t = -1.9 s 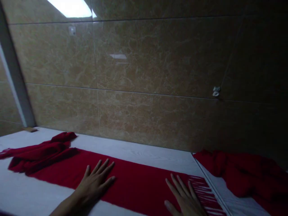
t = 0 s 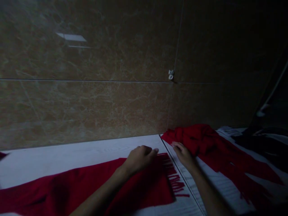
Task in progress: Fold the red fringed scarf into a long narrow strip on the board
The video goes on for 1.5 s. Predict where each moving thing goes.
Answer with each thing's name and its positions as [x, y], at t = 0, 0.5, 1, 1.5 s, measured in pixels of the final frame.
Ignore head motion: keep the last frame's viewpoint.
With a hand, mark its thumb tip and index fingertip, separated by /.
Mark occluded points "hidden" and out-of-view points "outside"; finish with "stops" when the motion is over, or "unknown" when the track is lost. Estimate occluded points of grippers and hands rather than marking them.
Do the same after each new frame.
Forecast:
red fringed scarf: [97, 186] [109, 181] stops
left hand: [157, 149]/[149, 161] [84, 168]/[88, 170] outside outside
right hand: [173, 144]/[170, 145] [161, 151]/[161, 147] [146, 170]/[147, 157] [141, 157]/[141, 149]

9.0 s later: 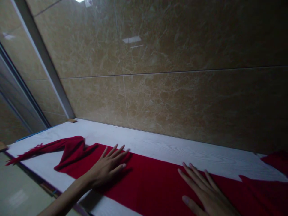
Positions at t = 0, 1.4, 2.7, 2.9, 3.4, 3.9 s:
red fringed scarf: [144, 183] [171, 184] [146, 183] [146, 183] [138, 182] [139, 181]
left hand: [123, 166]/[127, 152] [143, 172]/[143, 171] [113, 146]/[115, 144] [132, 152]/[132, 151] [135, 154]/[133, 157] [135, 154]/[127, 156]
right hand: [183, 198]/[179, 173] outside [239, 182]/[229, 171] [175, 163]/[172, 157] [148, 158]/[147, 159] [151, 154]/[153, 157]

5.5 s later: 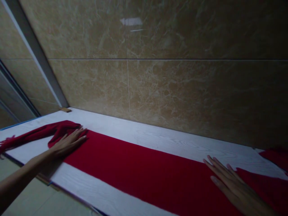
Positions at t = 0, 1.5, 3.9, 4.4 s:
red fringed scarf: [140, 169] [140, 169] [162, 177] [207, 193]
right hand: [210, 180]/[203, 163] [160, 178]/[162, 155] outside outside

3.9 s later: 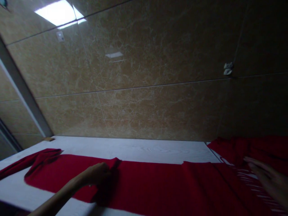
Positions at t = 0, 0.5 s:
red fringed scarf: [133, 185] [148, 183]
left hand: [110, 174]/[105, 180] [163, 155]/[155, 162]

